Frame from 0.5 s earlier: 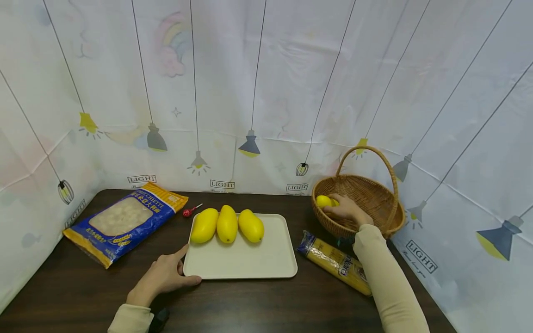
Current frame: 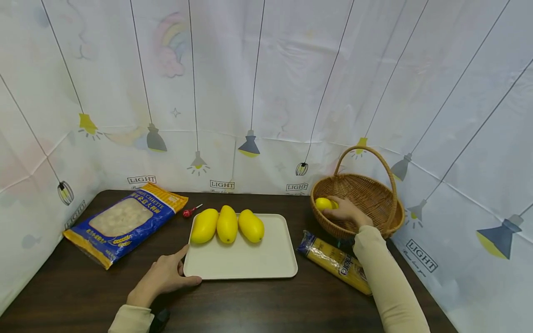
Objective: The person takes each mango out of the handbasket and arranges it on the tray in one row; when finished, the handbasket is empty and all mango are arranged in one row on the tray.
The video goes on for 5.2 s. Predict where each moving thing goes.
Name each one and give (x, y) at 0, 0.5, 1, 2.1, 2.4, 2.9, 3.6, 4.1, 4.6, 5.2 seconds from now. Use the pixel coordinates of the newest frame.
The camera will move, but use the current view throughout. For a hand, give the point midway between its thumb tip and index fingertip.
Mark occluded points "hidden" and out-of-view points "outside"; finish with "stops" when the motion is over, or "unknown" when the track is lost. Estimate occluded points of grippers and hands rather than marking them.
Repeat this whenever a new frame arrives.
yellow mango: (325, 204) (326, 205) (331, 203) (337, 190) (330, 188) (310, 189) (281, 215) (276, 227) (273, 229) (272, 228)
right hand: (333, 201) (331, 202) (336, 201) (342, 187) (336, 185) (315, 190) (287, 215) (283, 227) (280, 232) (286, 228)

